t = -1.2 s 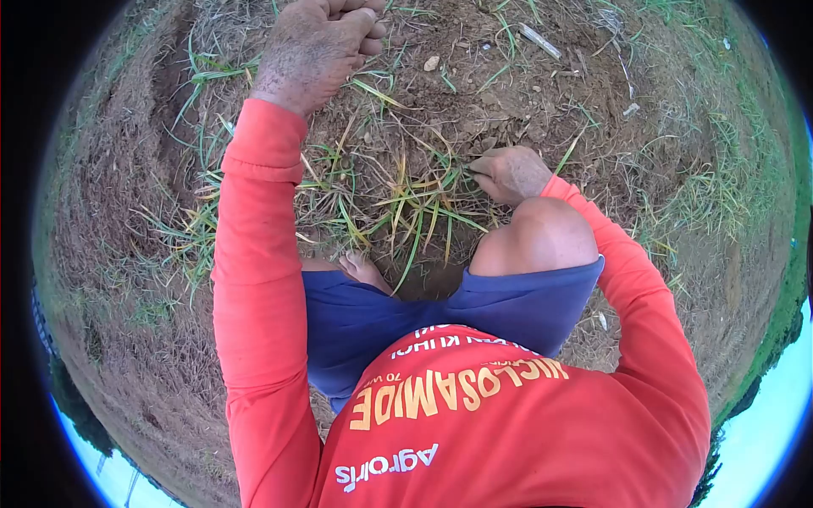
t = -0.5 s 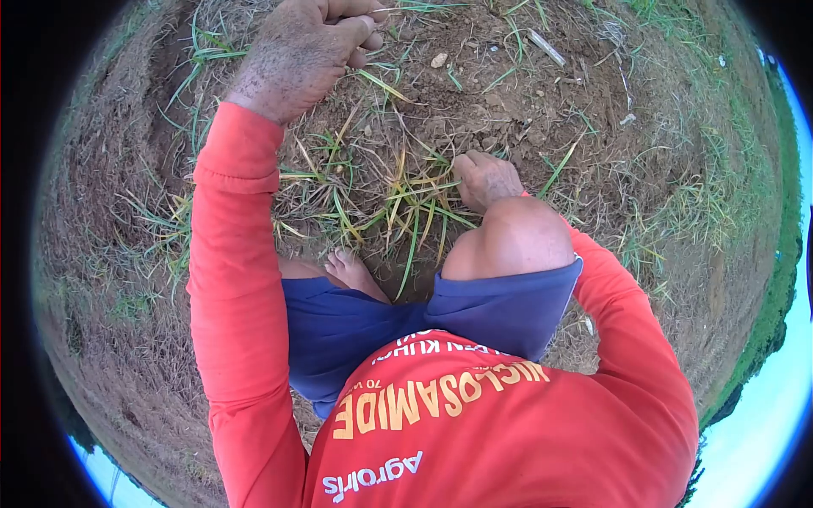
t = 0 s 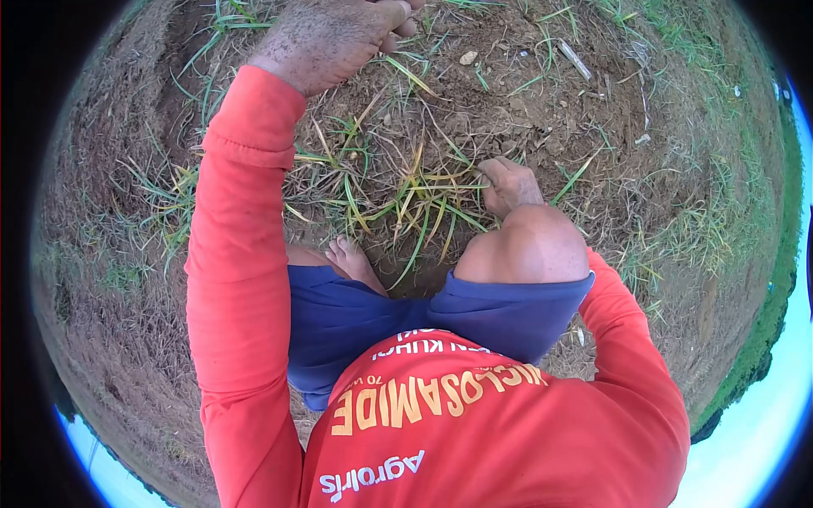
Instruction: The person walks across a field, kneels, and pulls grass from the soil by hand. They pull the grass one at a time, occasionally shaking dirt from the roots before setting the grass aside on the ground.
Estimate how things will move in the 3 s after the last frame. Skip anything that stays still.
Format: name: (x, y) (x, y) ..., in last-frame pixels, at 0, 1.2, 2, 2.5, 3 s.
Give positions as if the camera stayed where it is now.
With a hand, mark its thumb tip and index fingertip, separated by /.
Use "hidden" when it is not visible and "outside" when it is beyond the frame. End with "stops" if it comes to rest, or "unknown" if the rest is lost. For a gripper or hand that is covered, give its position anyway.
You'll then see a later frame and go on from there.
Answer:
thin green grass tuft: (466, 169) (475, 169) (526, 144) (598, 85) hidden
left hand: (405, 12)/(418, 12) (483, 31)/(465, 42) outside/(446, 22) (502, 10)/(486, 35) (496, 5)/(464, 19)
right hand: (486, 179)/(483, 172) (494, 180)/(496, 158) (538, 159)/(542, 156) (593, 94)/(588, 93) (544, 148)/(546, 133)

